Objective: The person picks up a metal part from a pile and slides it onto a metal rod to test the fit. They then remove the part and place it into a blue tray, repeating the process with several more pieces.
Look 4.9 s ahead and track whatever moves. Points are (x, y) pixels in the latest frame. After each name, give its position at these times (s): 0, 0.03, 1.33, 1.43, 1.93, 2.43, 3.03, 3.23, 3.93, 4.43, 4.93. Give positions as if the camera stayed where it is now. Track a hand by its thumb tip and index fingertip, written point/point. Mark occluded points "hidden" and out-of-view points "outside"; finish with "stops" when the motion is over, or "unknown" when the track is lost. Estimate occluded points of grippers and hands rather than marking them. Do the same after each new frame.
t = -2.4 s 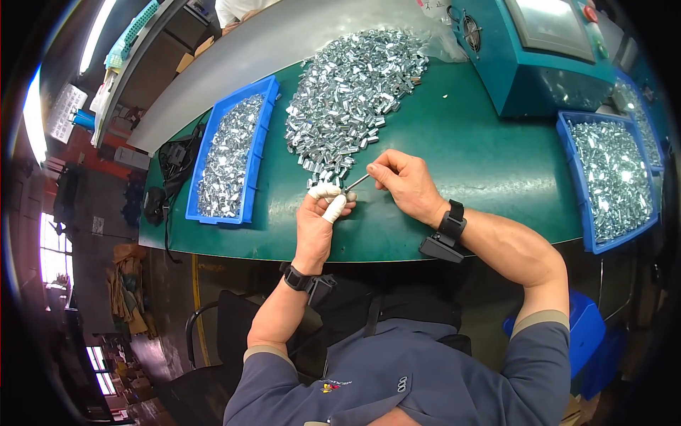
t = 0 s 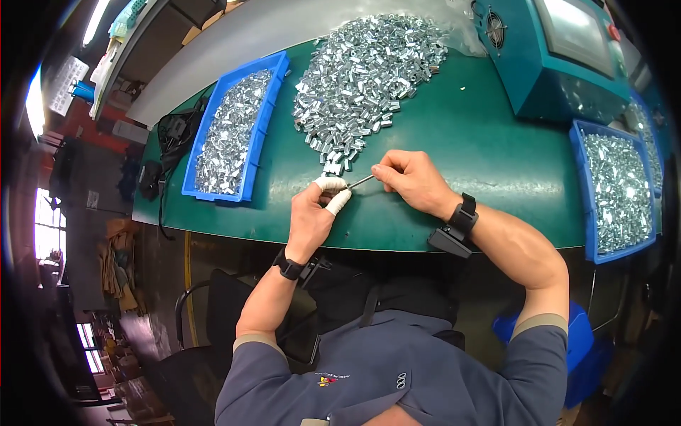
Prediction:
thin metal rod: (362, 181) (362, 181) (365, 188) (365, 187) (356, 186) (351, 182) (349, 183) (349, 184) (348, 184) (352, 187) (362, 171)
small silver metal part: (347, 189) (348, 188) (354, 193) (354, 191) (340, 190) (334, 184) (331, 185) (331, 186) (331, 187) (337, 187) (340, 187)
left hand: (348, 195)/(343, 187) (349, 195)/(344, 187) (355, 198)/(350, 192) (354, 197)/(350, 190) (339, 194)/(336, 187) (332, 190)/(331, 180) (329, 191)/(327, 180) (328, 191)/(325, 180) (329, 190)/(328, 181) (335, 190)/(335, 184) (339, 194)/(337, 186)
right hand: (375, 169)/(382, 179) (375, 170)/(382, 179) (372, 177)/(389, 191) (372, 176)/(390, 190) (362, 182)/(371, 182) (360, 176)/(366, 180) (358, 173)/(367, 187) (359, 176)/(366, 187) (355, 178)/(364, 190) (360, 181)/(368, 193) (377, 152)/(383, 180)

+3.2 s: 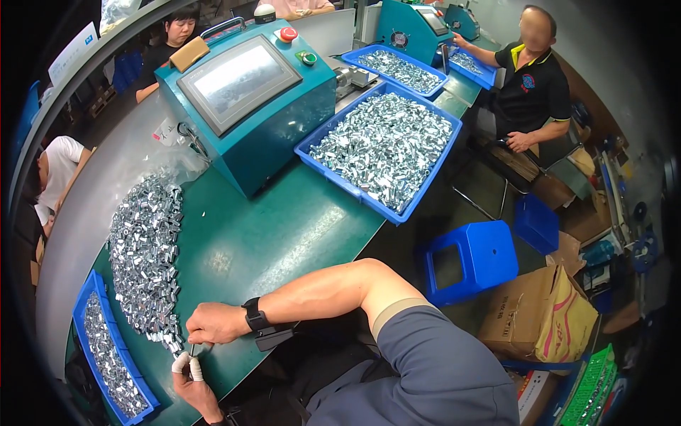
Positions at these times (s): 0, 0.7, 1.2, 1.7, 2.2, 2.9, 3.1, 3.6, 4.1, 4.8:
thin metal rod: (193, 349) (193, 350) (196, 350) (192, 334) (184, 305) (197, 286) (196, 285) (194, 288) hidden hidden
small silver metal part: (191, 356) (192, 356) (195, 354) (193, 354) (140, 299) (159, 170) (145, 157) (136, 137) hidden hidden
left hand: (193, 361)/(185, 355) (193, 360)/(187, 354) (195, 357)/(192, 353) (197, 359)/(191, 355) (143, 305)/(137, 299) (162, 171)/(157, 171) (153, 159)/(149, 161) (140, 139)/(136, 137) (115, 161)/(110, 149) (132, 156)/(125, 142)
right hand: (192, 340)/(205, 341) (192, 342)/(206, 344) (196, 342)/(210, 344) (187, 315)/(209, 328) (184, 288)/(203, 305) (202, 285)/(219, 287) (201, 283)/(219, 285) (201, 285)/(219, 289) (188, 299)/(203, 301) (200, 289)/(213, 293)

